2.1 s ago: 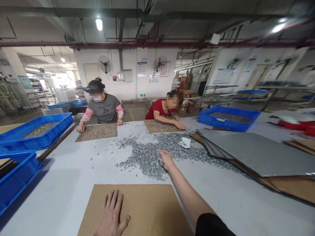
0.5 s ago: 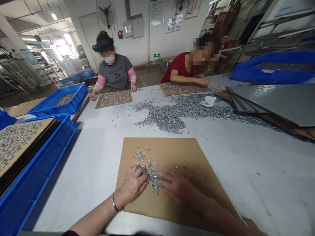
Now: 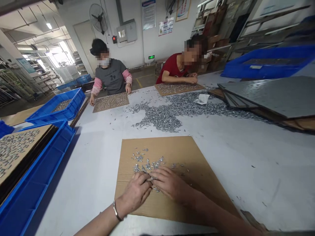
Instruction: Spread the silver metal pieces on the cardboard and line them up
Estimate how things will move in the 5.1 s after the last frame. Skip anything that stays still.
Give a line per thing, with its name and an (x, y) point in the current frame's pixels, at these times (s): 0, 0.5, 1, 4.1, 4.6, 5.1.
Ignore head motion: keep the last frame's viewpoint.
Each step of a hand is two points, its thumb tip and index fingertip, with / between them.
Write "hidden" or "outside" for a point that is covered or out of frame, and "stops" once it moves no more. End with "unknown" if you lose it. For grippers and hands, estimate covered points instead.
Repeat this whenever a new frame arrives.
handful of silver metal pieces: (149, 171) (153, 173) (156, 171) (154, 163) stops
handful of silver metal pieces: hidden hidden hidden (179, 114) (177, 132) hidden
left hand: (149, 187)/(153, 185) (144, 167)/(148, 159) (146, 163)/(150, 158) unknown
right hand: (160, 181)/(152, 181) (164, 174)/(156, 171) (168, 165)/(160, 161) (174, 108)/(174, 109) (173, 123)/(171, 125) unknown

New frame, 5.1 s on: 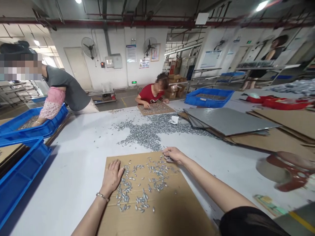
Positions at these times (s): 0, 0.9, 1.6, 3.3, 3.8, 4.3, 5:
handful of silver metal pieces: (141, 185) (143, 188) (151, 187) (144, 209) (144, 209) (139, 186) (139, 180)
left hand: (122, 169)/(120, 162) (123, 169)/(121, 162) (130, 179)/(133, 174) unknown

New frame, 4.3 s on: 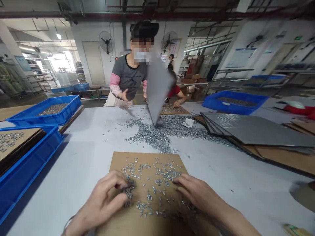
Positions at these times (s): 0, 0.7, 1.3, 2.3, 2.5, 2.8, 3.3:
handful of silver metal pieces: (153, 187) (147, 181) (146, 185) (144, 177) (142, 177) (154, 185) (153, 188)
left hand: (123, 199)/(122, 195) (129, 181)/(132, 181) (129, 186)/(131, 182) (127, 180)/(129, 180) (127, 180)/(129, 180) (127, 178)/(129, 179) (124, 197)/(131, 199)
right hand: (179, 186)/(176, 187) (150, 178)/(146, 180) (140, 169)/(138, 170) (154, 165)/(151, 168) (160, 161)/(156, 162) (177, 174)/(172, 173) (167, 203)/(157, 201)

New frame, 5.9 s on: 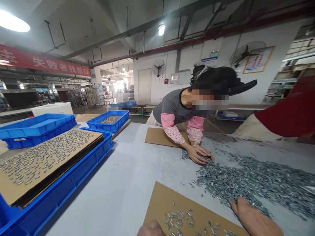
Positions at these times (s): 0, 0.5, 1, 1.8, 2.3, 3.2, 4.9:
handful of silver metal pieces: (190, 225) (190, 225) (190, 225) outside outside outside outside

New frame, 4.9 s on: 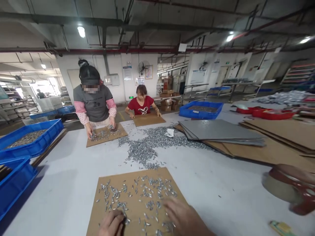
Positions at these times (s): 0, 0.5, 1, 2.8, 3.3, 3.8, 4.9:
handful of silver metal pieces: (140, 200) (141, 187) (141, 187) (140, 220) (140, 218) (144, 217) (140, 218)
right hand: (168, 210)/(161, 210) (145, 167)/(148, 158) (142, 160)/(142, 160) unknown

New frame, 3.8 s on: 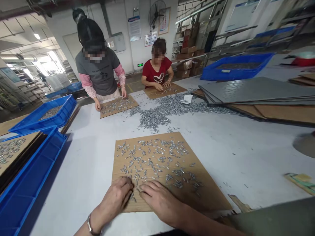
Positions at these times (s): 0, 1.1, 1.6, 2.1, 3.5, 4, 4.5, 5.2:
handful of silver metal pieces: (155, 165) (153, 165) (149, 166) (153, 170) (134, 160) (134, 160) (134, 160) (145, 164)
left hand: (131, 189)/(137, 188) (136, 173)/(142, 172) (137, 154)/(142, 155) (122, 150)/(126, 147) (116, 185)/(117, 180) unknown
right hand: (145, 197)/(138, 193) (184, 176)/(175, 175) (155, 157)/(152, 160) unknown

